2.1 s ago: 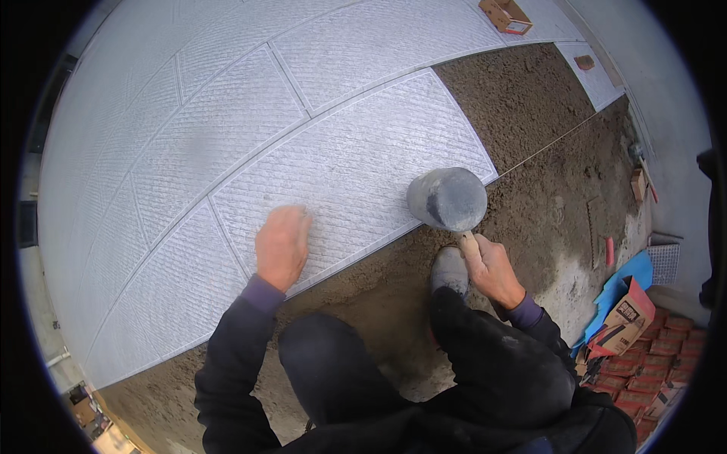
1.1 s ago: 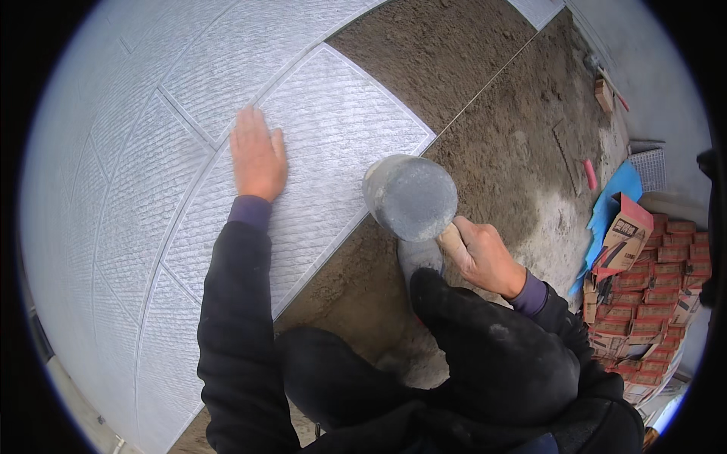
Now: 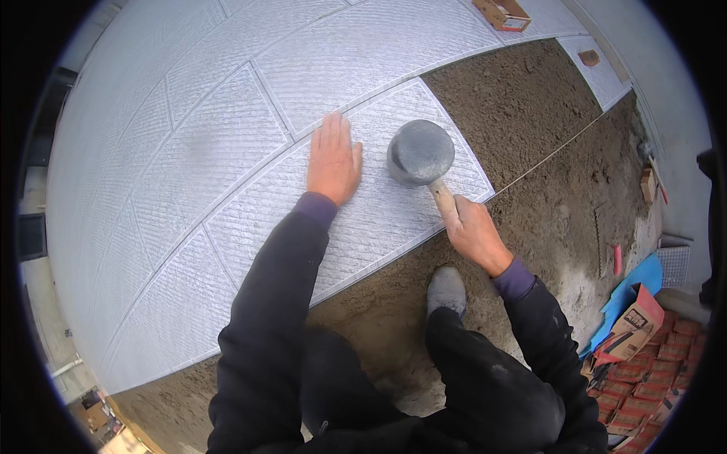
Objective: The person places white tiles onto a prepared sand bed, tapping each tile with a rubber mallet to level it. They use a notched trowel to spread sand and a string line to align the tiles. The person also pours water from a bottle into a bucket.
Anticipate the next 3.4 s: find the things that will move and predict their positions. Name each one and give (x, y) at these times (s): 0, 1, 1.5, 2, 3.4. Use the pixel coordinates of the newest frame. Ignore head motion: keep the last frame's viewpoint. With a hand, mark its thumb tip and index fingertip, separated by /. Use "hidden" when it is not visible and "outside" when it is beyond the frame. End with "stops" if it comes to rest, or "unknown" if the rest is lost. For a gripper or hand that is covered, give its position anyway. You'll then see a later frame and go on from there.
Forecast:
rubber mallet with wooden handle: (424, 160) (425, 165) (433, 157) (438, 153) (378, 169)
left hand: (359, 145)/(345, 118) (290, 139)/(290, 140) (241, 281)/(236, 284) (257, 328)/(255, 325) (290, 181)/(257, 165)
right hand: (439, 195)/(453, 216) (444, 200)/(455, 214) (451, 191)/(459, 207) (454, 188)/(464, 205) (344, 98)/(360, 95)

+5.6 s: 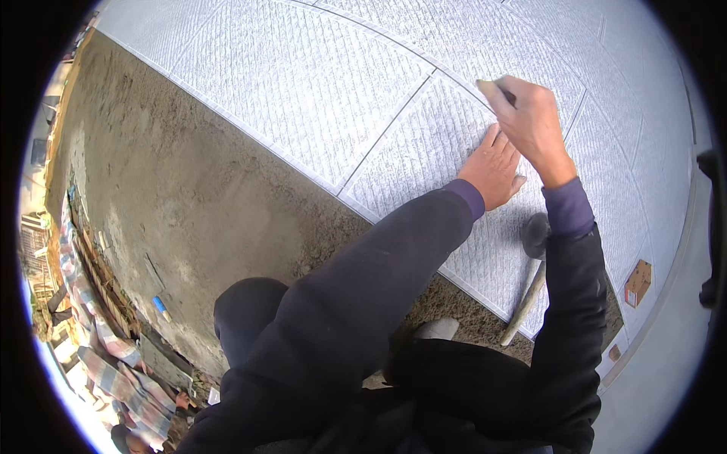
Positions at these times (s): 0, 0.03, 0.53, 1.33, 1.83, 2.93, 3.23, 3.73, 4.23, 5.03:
rubber mallet with wooden handle: (535, 255) (535, 255) (547, 238) (574, 401) (584, 365) (602, 365) (554, 346) (540, 314) (531, 321) (539, 276)
left hand: (521, 181)/(518, 144) (523, 179)/(519, 141) (505, 178)/(513, 141) (515, 275)/(539, 251) unknown
right hand: (489, 95)/(497, 93) (522, 117)/(526, 118) (526, 263)/(537, 268) (584, 384)/(569, 393) (593, 345)/(581, 355) (597, 353)/(586, 361) (537, 349)/(526, 355) (533, 328)/(517, 336) (524, 334)/(506, 342) (541, 286)/(523, 296)

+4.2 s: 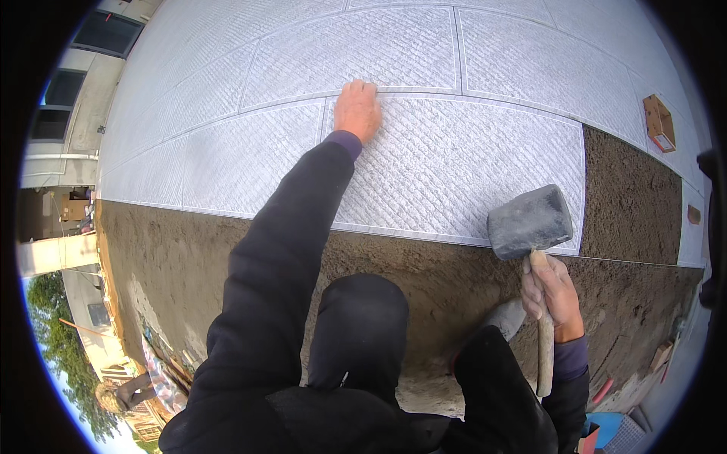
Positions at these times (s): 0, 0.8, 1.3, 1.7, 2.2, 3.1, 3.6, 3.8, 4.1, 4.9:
rubber mallet with wooden handle: (533, 232) (499, 183) (496, 193) (514, 229) (275, 185) (332, 186) (530, 224) (531, 197) (495, 149) (455, 159)
left hand: (379, 102)/(380, 92) (364, 93)/(370, 89) (364, 102)/(371, 92) (274, 198)/(254, 174) (277, 208)/(263, 182) (275, 209)/(263, 188) (419, 129)/(410, 96) (415, 126)/(407, 95) (411, 126)/(406, 96) (406, 114)/(395, 91)
right hand: (539, 251)/(529, 270) (516, 190)/(510, 213) (511, 205)/(502, 223) (526, 246)/(518, 268) (305, 206)/(332, 193) (341, 222)/(354, 216) (509, 250)/(512, 257) (514, 226)/(521, 239) (490, 184)/(499, 194) (474, 332)/(481, 327)

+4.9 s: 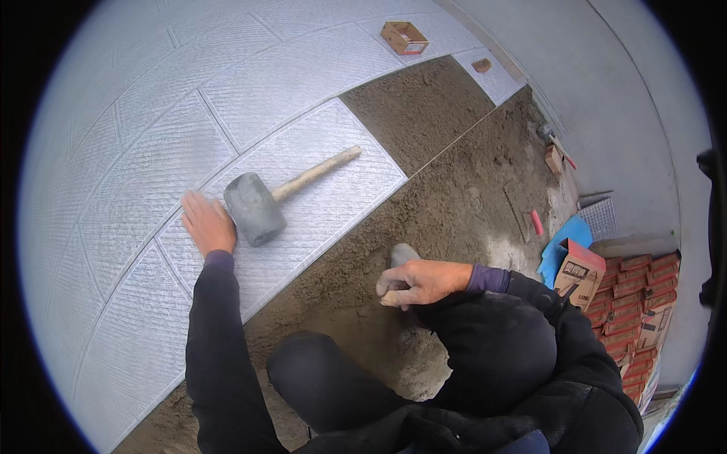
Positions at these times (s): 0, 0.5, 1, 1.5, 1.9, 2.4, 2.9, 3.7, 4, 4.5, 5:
notched trowel with pink handle: (526, 215) (524, 215) (514, 211) (491, 191) (481, 157) (462, 108) (441, 89) (493, 113) (528, 184) stops
thin white string line: (452, 143) (452, 143) (452, 143) (452, 143) (452, 143) (452, 143) (452, 143) (452, 143) (452, 143) (465, 128) (451, 136)
left hand: (214, 203)/(194, 193) (187, 207)/(175, 198) (209, 203)/(188, 220) (203, 224)/(173, 250) (227, 210)/(184, 229) (234, 201)/(192, 218) (226, 210)/(186, 226) (221, 211)/(182, 230) (206, 212)/(169, 238) (452, 138)/(446, 134) (443, 153)/(440, 152)
right hand: (388, 291)/(390, 285) (518, 221)/(526, 216) (526, 229)/(532, 232) (505, 205)/(507, 203) (521, 190)/(523, 188) (474, 103)/(481, 117) (459, 99)/(467, 108) (511, 120)/(509, 136) (532, 191)/(534, 203) (542, 123)/(541, 127) (524, 92)/(523, 98)

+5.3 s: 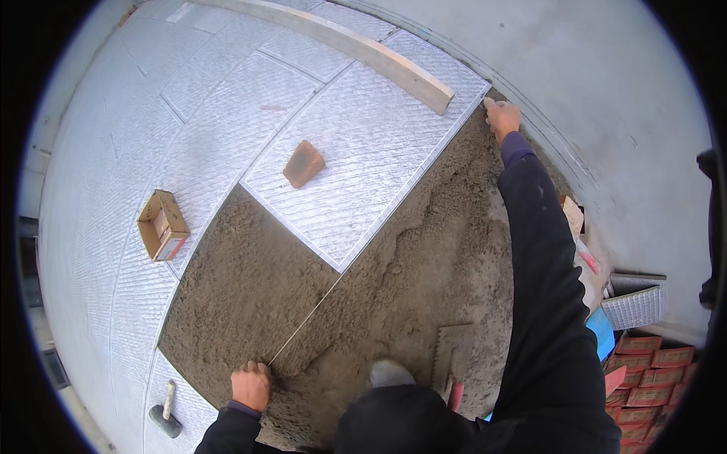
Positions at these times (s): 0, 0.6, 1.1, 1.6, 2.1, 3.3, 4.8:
rubber mallet with wooden handle: (166, 417) (166, 417) (166, 417) (166, 417) (166, 417) (177, 436) outside
thin white string line: (346, 270) (370, 252) (380, 254) (227, 164) (160, 201) hidden hidden
left hand: (264, 374)/(260, 375) (268, 391)/(262, 390) (251, 388)/(245, 386) (94, 288)/(96, 299) (189, 397)/(189, 400) (204, 450)/(204, 453) outside
right hand: (486, 98)/(486, 112) (482, 97)/(483, 109) (507, 106)/(507, 114) outside (450, 239)/(453, 236) (486, 382)/(504, 372) outside

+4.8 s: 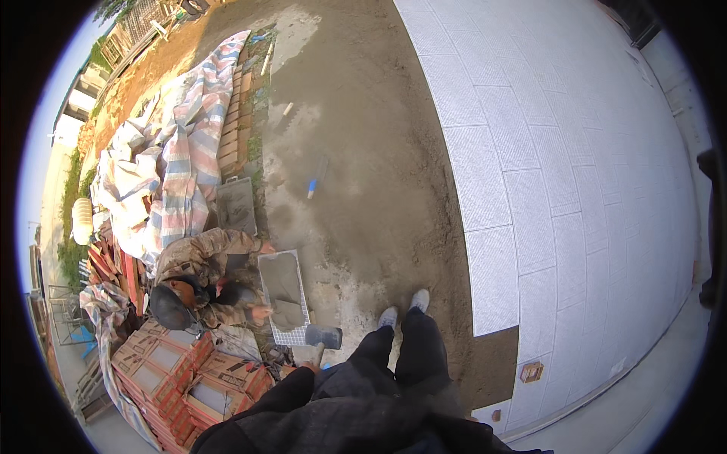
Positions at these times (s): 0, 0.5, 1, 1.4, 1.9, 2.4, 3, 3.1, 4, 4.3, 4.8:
rubber mallet with wooden handle: (321, 340) (310, 285) (287, 170) (280, 84) (272, 38) (268, 10) outside outside outside outside outside
left hand: (325, 366)/(313, 361) (331, 297)/(319, 305) (296, 183)/(287, 193) (286, 107)/(277, 116) (282, 51)/(276, 58) (274, 18)/(269, 22) outside outside outside outside outside
right hand: (452, 418)/(453, 418) (489, 199)/(489, 207) (448, 155)/(454, 155) (411, 49)/(414, 54) (359, 3)/(362, 7) (368, 2)/(374, 3) outside outside outside outside outside

